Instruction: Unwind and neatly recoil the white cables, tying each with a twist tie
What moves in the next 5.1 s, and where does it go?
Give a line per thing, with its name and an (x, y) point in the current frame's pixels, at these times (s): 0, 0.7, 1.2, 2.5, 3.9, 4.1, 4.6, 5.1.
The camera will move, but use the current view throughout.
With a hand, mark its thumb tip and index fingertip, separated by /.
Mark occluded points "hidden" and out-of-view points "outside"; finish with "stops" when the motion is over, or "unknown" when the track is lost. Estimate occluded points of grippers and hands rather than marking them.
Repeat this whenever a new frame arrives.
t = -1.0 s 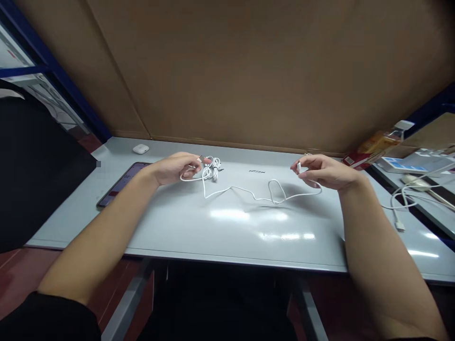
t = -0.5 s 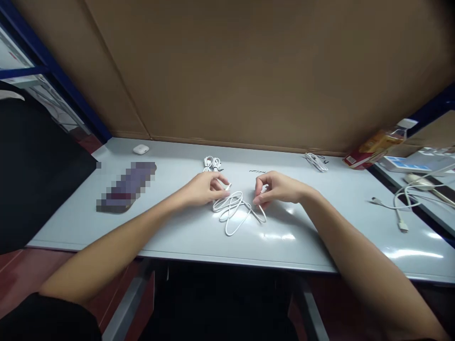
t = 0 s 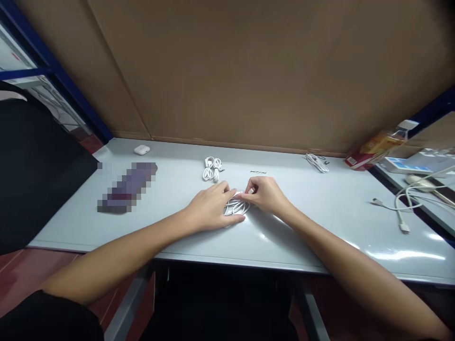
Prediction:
white cable: (237, 206) (234, 197) (237, 194) (242, 198) (234, 173) (240, 180) (241, 187) (240, 181)
black twist tie: (258, 172) (258, 172) (258, 172) (258, 172) (229, 179) (230, 178) (231, 190) (233, 182)
left hand: (243, 216)/(236, 202) (234, 203)/(236, 199) (227, 194)/(229, 198) (242, 204)/(234, 200) (233, 173)/(225, 191) (238, 177)/(225, 197) (241, 181)/(223, 203) (241, 188)/(237, 182)
right hand: (235, 196)/(250, 197) (240, 199)/(236, 194) (236, 197)/(239, 197) (244, 187)/(256, 203) (233, 185)/(244, 178) (232, 195)/(234, 167) (230, 203)/(226, 181) (238, 190)/(238, 188)

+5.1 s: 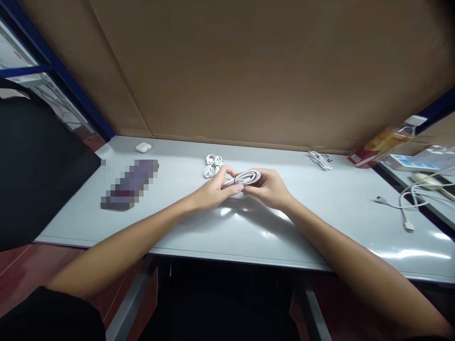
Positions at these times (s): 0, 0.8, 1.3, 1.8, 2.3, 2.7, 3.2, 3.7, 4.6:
white cable: (242, 178) (242, 172) (244, 177) (239, 170) (238, 171) (238, 178) (232, 192) (241, 176) (227, 172)
black twist tie: (235, 179) (235, 176) (236, 177) (238, 177) (239, 178) (244, 178) (234, 188) (240, 179) hidden
left hand: (242, 185)/(238, 179) (238, 174)/(236, 182) (242, 185)/(241, 197) (240, 176)/(232, 187) (242, 176)/(238, 188) (243, 193)/(241, 165) (238, 175)/(234, 172) (236, 181)/(234, 204) (231, 181)/(222, 189)
right hand: (239, 187)/(239, 186) (242, 177)/(240, 167) (240, 180)/(247, 182) (235, 184)/(240, 183) (240, 182)/(238, 189) (247, 182)/(248, 189) (242, 189)/(244, 202) (248, 181)/(251, 193) (241, 187)/(236, 183)

